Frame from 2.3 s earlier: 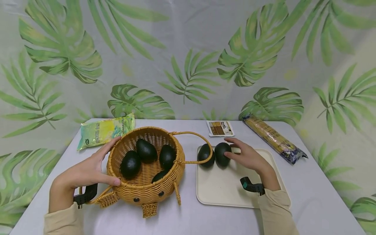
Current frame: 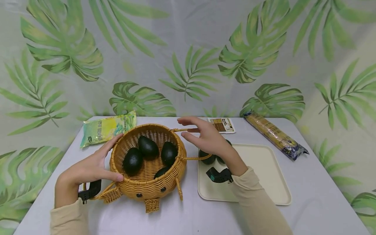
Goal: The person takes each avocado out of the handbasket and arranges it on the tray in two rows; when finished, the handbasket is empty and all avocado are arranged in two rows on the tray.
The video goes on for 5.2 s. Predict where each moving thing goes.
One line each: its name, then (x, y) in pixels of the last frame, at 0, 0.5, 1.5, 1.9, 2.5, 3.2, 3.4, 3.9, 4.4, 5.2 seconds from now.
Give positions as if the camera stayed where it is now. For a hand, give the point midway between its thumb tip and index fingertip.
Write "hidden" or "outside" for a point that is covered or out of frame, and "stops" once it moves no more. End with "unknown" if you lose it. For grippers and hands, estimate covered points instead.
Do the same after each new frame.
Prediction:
right hand: (182, 128) (166, 130) (137, 134) (131, 142) (134, 144) (132, 153) (133, 156) (130, 161) (133, 161) (133, 162)

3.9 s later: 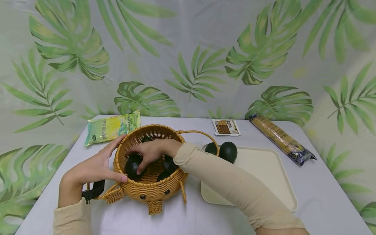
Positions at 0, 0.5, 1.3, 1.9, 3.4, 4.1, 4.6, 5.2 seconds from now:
dark green avocado: (134, 166) (134, 167) (134, 166) (137, 168) (140, 159) (151, 154) (156, 160) (160, 152)
right hand: (134, 161) (137, 162) (137, 163) (137, 165) (138, 153) (150, 150) (157, 155) (161, 147)

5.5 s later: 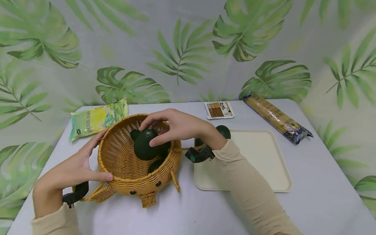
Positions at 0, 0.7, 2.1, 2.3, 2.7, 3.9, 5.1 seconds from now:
dark green avocado: (147, 144) (146, 145) (208, 132) (220, 135) (229, 138) (240, 140) (240, 140)
right hand: (148, 138) (149, 137) (215, 122) (226, 127) (234, 130) (241, 131) (239, 133)

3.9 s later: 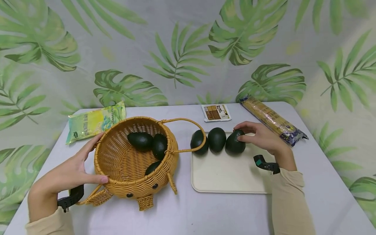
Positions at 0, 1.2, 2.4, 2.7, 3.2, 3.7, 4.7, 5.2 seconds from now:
right hand: (237, 133) (235, 135) (234, 127) (230, 125) (221, 126) (200, 121) (139, 138) (130, 139)

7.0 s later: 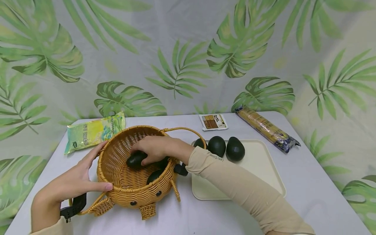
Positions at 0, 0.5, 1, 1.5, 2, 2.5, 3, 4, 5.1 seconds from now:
dark green avocado: (137, 160) (140, 160) (141, 164) (137, 168) (136, 170) (136, 170) (136, 171) (127, 172) (129, 166)
right hand: (139, 159) (139, 157) (140, 162) (139, 165) (138, 166) (133, 158) (127, 164) (125, 173) (131, 167)

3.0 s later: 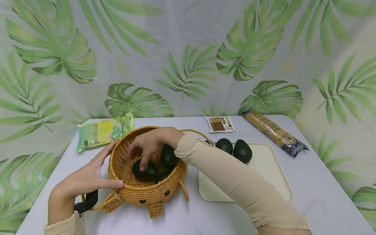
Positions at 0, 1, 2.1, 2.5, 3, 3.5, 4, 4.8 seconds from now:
dark green avocado: (145, 170) (136, 171) (138, 165) (145, 159) (137, 158) (146, 160) (139, 164) (153, 149)
right hand: (137, 163) (135, 172) (140, 166) (148, 160) (138, 157) (148, 160) (140, 162) (155, 147)

